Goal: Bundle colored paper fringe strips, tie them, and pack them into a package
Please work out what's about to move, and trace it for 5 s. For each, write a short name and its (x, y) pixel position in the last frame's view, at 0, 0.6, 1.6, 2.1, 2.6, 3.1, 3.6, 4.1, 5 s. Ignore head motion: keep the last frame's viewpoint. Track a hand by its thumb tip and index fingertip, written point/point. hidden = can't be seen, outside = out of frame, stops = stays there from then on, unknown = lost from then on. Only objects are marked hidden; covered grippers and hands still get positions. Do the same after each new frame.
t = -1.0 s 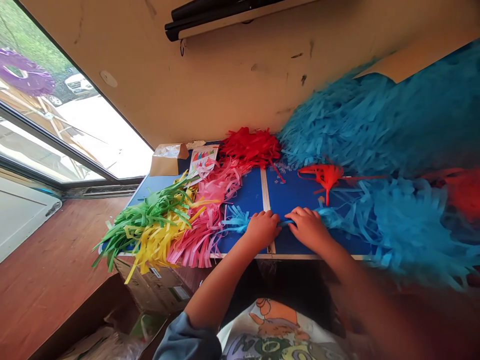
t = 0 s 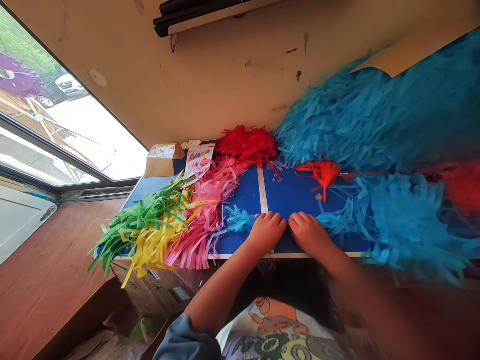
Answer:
blue paper fringe tassel: (288, 223) (288, 224) (283, 224) (281, 224) (278, 226) (282, 225) (297, 284) outside outside
left hand: (281, 227)/(281, 228) (267, 227)/(270, 228) (270, 226)/(258, 218) (270, 224)/(257, 219) (270, 227)/(258, 218) (275, 231)/(274, 220) (292, 288)/(296, 279) outside outside
right hand: (292, 223)/(291, 228) (306, 223)/(307, 229) (293, 216)/(292, 208) (284, 240)/(290, 220) (293, 224)/(289, 226) (296, 224)/(293, 227) (305, 290)/(301, 289) outside outside

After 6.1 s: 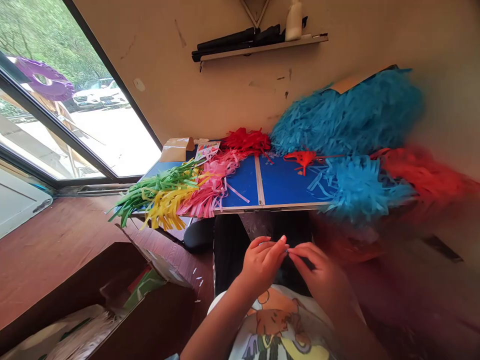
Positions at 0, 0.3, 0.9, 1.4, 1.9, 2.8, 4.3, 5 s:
blue paper fringe tassel: (287, 256) (289, 254) (262, 247) (255, 204) (254, 203) (257, 205) stops
left hand: (284, 252)/(289, 237) (288, 255)/(291, 244) (276, 216)/(278, 218) (252, 180)/(253, 183) (252, 182)/(254, 184) (258, 183)/(260, 184) (263, 186)/(266, 192) (263, 186)/(266, 190)
right hand: (294, 252)/(288, 253) (294, 252)/(291, 258) (284, 205)/(282, 206) (264, 162)/(262, 164) (258, 179)/(258, 181) (265, 181)/(263, 183) (263, 182)/(264, 187) (266, 182)/(266, 183)

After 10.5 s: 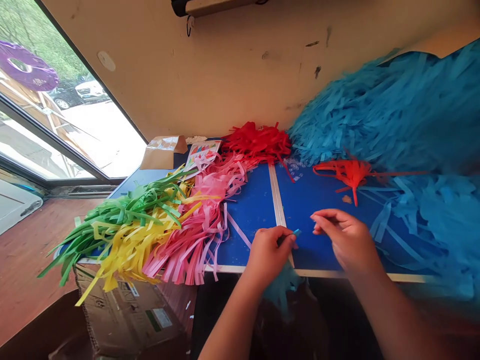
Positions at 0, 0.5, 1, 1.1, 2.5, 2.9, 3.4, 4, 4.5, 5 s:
blue paper fringe tassel: (283, 278) (284, 280) (272, 231) (270, 240) (251, 242) (251, 245) (255, 245) (256, 249) (254, 244) (280, 308)
left hand: (293, 234)/(298, 246) (296, 239)/(301, 244) (198, 196)/(190, 183) (256, 205)/(249, 187) (294, 242)/(294, 242) (296, 247)/(294, 250) (300, 255)/(299, 260) (297, 267)/(298, 265) (305, 255)/(302, 252) (305, 258)/(301, 256)
right hand: (311, 216)/(310, 217) (298, 231)/(296, 237) (321, 214)/(316, 219) (311, 219)/(306, 225) (311, 240)/(304, 245) (313, 240)/(310, 252) (317, 247)/(318, 261) (322, 255)/(314, 258) (328, 255)/(311, 254) (293, 223)/(290, 225)

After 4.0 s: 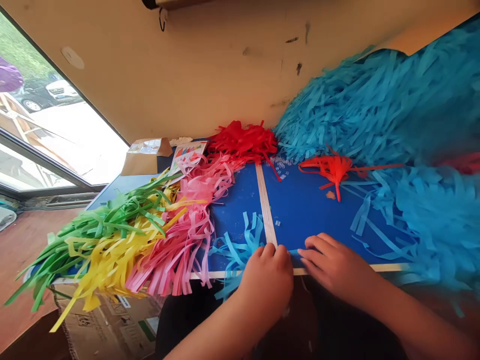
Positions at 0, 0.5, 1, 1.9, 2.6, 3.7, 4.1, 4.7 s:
blue paper fringe tassel: (244, 253) (242, 247) (262, 315) (237, 265) (240, 252) (243, 258) (281, 218) hidden
left hand: (284, 268)/(286, 265) (291, 255)/(289, 252) (285, 263)/(283, 260) (267, 252)/(272, 257) (268, 256)/(275, 264) (277, 273)/(274, 285) (203, 270)/(191, 250) (231, 245)/(236, 235)
right hand: (306, 254)/(300, 257) (312, 253)/(297, 253) (279, 224)/(277, 226) (271, 248)/(272, 253) (274, 249)/(276, 252) (290, 252)/(296, 258) (344, 213)/(339, 214) (329, 225)/(341, 228)

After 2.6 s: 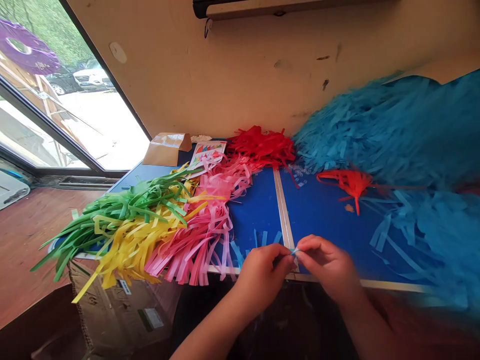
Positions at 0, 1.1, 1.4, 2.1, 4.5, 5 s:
blue paper fringe tassel: (263, 250) (265, 256) (310, 221) hidden hidden hidden
red paper fringe sheet: hidden hidden hidden hidden (256, 139) (266, 118)
left hand: (292, 257)/(296, 265) (297, 275)/(293, 287) (238, 259)/(232, 237) (259, 240)/(264, 232) unknown
right hand: (298, 251)/(299, 253) (316, 255)/(321, 262) (381, 222)/(372, 223) (355, 234)/(367, 239) (267, 145)/(267, 149) (281, 74)/(284, 77)

